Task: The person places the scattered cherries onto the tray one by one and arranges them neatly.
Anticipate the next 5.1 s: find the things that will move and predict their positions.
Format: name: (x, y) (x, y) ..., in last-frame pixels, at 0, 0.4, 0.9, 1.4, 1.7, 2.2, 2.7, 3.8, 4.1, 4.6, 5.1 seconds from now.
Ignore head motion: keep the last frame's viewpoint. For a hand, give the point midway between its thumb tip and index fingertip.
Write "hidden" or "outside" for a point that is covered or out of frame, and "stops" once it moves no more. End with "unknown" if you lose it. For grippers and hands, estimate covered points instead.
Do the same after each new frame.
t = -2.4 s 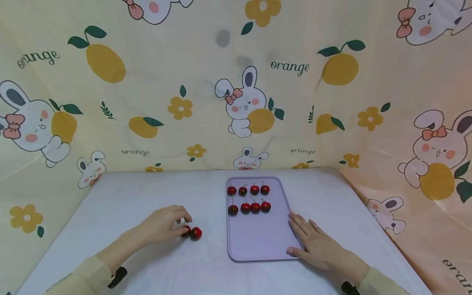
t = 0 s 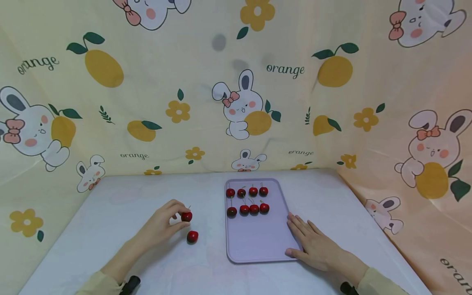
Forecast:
red cherry: (187, 216) (200, 214) (216, 212) (229, 220) (231, 223) (233, 228) (233, 230) stops
left hand: (194, 219) (207, 216) (225, 215) (237, 221) (238, 226) (240, 231) (241, 234) (239, 228) (233, 219) (217, 213) (201, 219)

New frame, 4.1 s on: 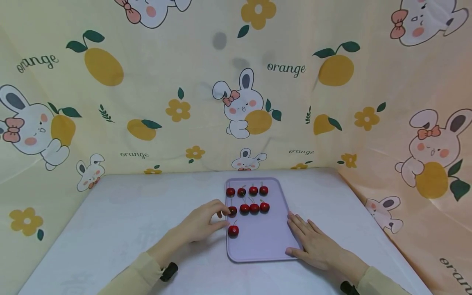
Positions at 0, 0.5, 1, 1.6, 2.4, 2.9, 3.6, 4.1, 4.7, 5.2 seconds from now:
red cherry: (193, 237) (193, 237) (193, 237) (193, 237) (193, 237) (193, 235) (200, 223) (213, 220) (232, 220) (244, 223)
left hand: (233, 218) (217, 212) (202, 219) (198, 234) (199, 239) (200, 238) (206, 225) (219, 222) (238, 222) (250, 225)

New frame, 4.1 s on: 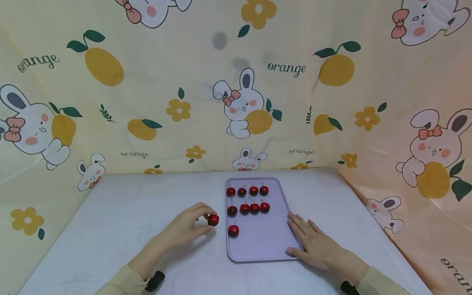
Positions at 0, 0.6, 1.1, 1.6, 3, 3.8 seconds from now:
red cherry: (213, 220) (232, 220) (244, 223) (249, 225) (245, 229) hidden
left hand: (219, 222) (238, 221) (250, 225) (256, 228) (251, 230) unknown

